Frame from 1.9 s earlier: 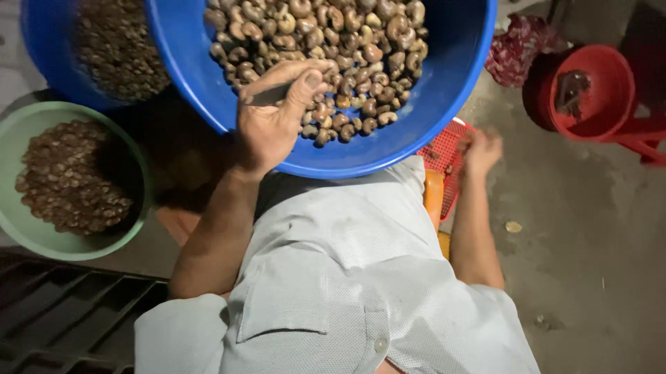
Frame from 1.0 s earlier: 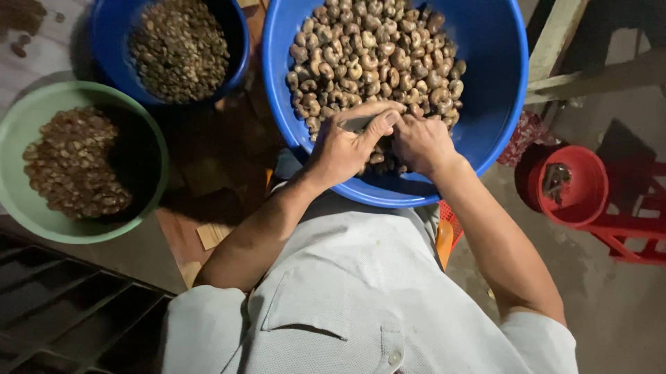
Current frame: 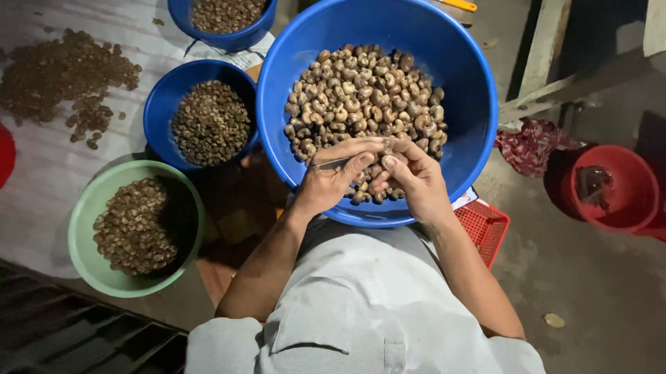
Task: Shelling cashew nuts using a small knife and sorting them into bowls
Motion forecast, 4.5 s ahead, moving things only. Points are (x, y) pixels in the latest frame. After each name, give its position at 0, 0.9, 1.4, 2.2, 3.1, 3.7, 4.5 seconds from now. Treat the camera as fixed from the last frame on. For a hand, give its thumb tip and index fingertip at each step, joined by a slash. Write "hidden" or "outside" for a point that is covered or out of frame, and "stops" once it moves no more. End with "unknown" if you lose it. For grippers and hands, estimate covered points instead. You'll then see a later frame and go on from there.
small metal knife: (335, 163) (337, 164) (340, 165) (339, 169) (313, 203) (315, 128) (330, 144)
brown cashew nut: (387, 149) (384, 153) (390, 148) (390, 153) (373, 183) hidden hidden
left hand: (369, 154)/(382, 144) (369, 150)/(381, 139) (373, 154)/(385, 142) (377, 162)/(389, 153) (343, 177)/(347, 156) (349, 113)/(358, 105) (360, 130)/(367, 124)
right hand: (387, 161)/(381, 145) (386, 159)/(388, 143) (398, 155)/(396, 140) (388, 162)/(391, 144) (373, 194)/(376, 175) (483, 216)/(484, 219) (413, 120)/(411, 116)

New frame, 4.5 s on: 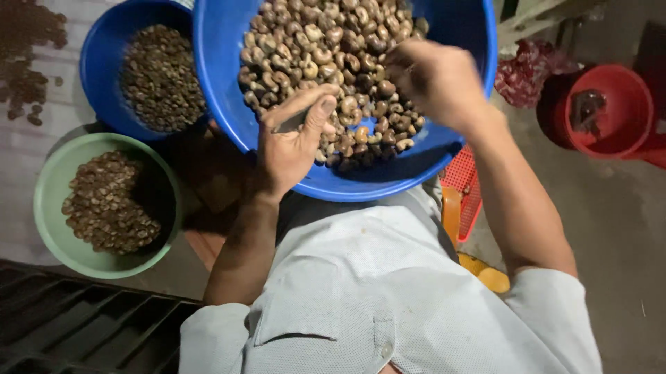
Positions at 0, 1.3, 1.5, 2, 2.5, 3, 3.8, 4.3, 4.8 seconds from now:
small metal knife: (292, 122) (293, 133) (298, 137) (291, 139) (297, 136) (303, 139) (302, 140) (302, 132) (304, 130)
left hand: (328, 101)/(336, 91) (345, 124)/(352, 108) (344, 131)/(354, 116) (344, 131)/(355, 111) (344, 128)/(353, 109) (345, 129)/(356, 110) (350, 127)/(358, 110) (345, 121)/(353, 107) (344, 118)/(353, 106)
right hand: (394, 72)/(392, 68) (361, 125)/(353, 102) (366, 124)/(359, 96) (371, 126)/(361, 98) (361, 126)/(359, 101) (369, 119)/(361, 97) (373, 123)/(364, 97) (481, 141)/(483, 141) (552, 99)/(551, 93)

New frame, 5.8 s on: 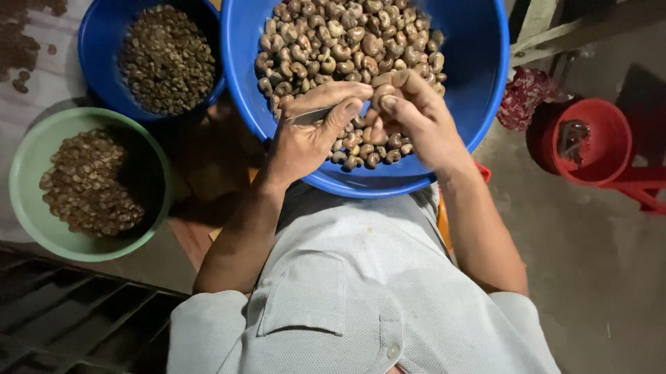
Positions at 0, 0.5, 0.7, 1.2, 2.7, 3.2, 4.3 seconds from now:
small metal knife: (314, 115) (322, 126) (320, 126) (322, 125) (317, 126) (318, 125) (323, 127)
brown cashew nut: (384, 96) (387, 107) (383, 117) (383, 117) (387, 114) stops
left hand: (360, 97)/(371, 92) (370, 119)/(383, 104) (368, 119)/(383, 104) (370, 123)/(382, 114) (370, 129)/(380, 116) (369, 122)/(380, 113) (370, 124)/(385, 107)
right hand: (385, 101)/(377, 93) (379, 122)/(378, 85) (377, 129)/(375, 90) (378, 130)/(374, 89) (381, 131)/(383, 92) (379, 129)/(380, 102) (385, 124)/(386, 97)

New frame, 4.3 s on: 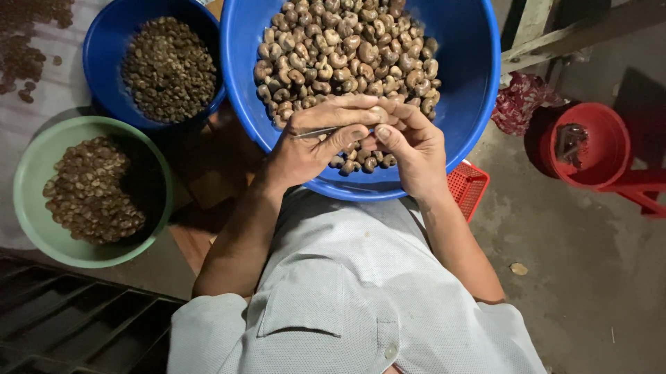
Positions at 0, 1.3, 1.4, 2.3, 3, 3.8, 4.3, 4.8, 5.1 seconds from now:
small metal knife: (318, 131) (317, 123) (317, 122) (318, 124) (318, 122) (312, 127) (309, 127) (307, 126) (302, 123)
left hand: (364, 127)/(379, 111) (359, 115)/(368, 108) (359, 113)/(366, 106) (359, 114)/(368, 107) (359, 113)/(368, 105) (358, 122)/(371, 105) (356, 117)/(366, 100) (352, 116)/(363, 99) (347, 111)/(359, 99)
right hand: (381, 128)/(381, 102) (472, 187)/(476, 189) (490, 177)/(493, 178) (360, 133)/(362, 123) (364, 121)/(364, 107) (372, 120)/(372, 95) (371, 125)/(373, 107) (373, 120)/(369, 96) (372, 116)/(375, 107)

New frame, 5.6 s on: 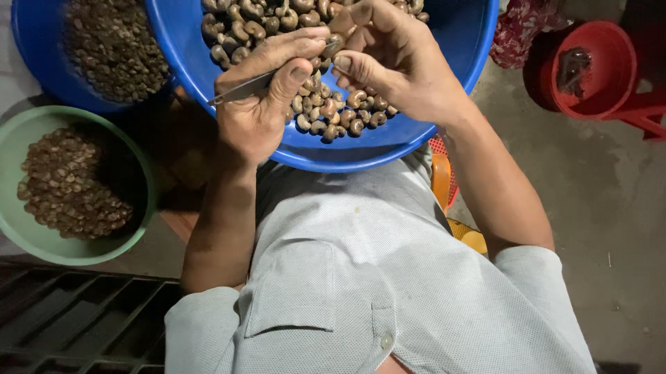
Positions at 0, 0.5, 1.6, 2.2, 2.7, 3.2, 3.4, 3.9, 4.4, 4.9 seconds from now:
small metal knife: (251, 86) (248, 89) (252, 84) (255, 86) (266, 86) (268, 89) (265, 89) (258, 82) (262, 74) (266, 79)
brown cashew nut: (334, 46) (335, 42) (328, 39) (334, 52) (338, 55) (344, 54) (341, 54) (349, 61) hidden hidden
left hand: (306, 64)/(321, 45) (303, 70)/(319, 50) (306, 68)/(321, 44) (311, 68)/(325, 50) (318, 70)/(329, 58) (323, 76)/(332, 64) (320, 77)/(330, 66) (313, 56)/(320, 44) (314, 54)/(325, 40) (316, 53)/(334, 48)
right hand: (338, 60)/(341, 34) (334, 61)/(331, 27) (333, 64)/(328, 24) (331, 72)/(336, 47) (336, 76)/(338, 53) (342, 75)/(339, 54) (340, 75)/(340, 57) (351, 76)/(357, 75) (477, 107)/(476, 108) (481, 113)/(484, 115)

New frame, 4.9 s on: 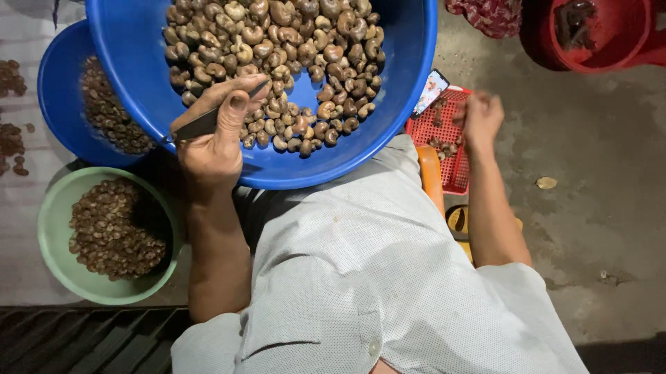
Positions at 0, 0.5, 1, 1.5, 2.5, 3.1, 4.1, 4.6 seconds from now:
small metal knife: (201, 125) (197, 124) (199, 123) (193, 125) (187, 125) stops
left hand: (241, 92)/(260, 81) (239, 94)/(255, 81) (240, 93)/(257, 80) (236, 94)/(252, 78) (224, 99)/(243, 83) (230, 102)/(249, 91) (223, 97)/(240, 81) (229, 95)/(248, 81)
right hand: (469, 95)/(473, 96) (327, 58)/(332, 45) (317, 95)/(326, 65) (270, 77)/(254, 70) (266, 97)/(265, 72) (267, 93)/(263, 74) (264, 100)/(255, 69) (265, 101)/(263, 75)

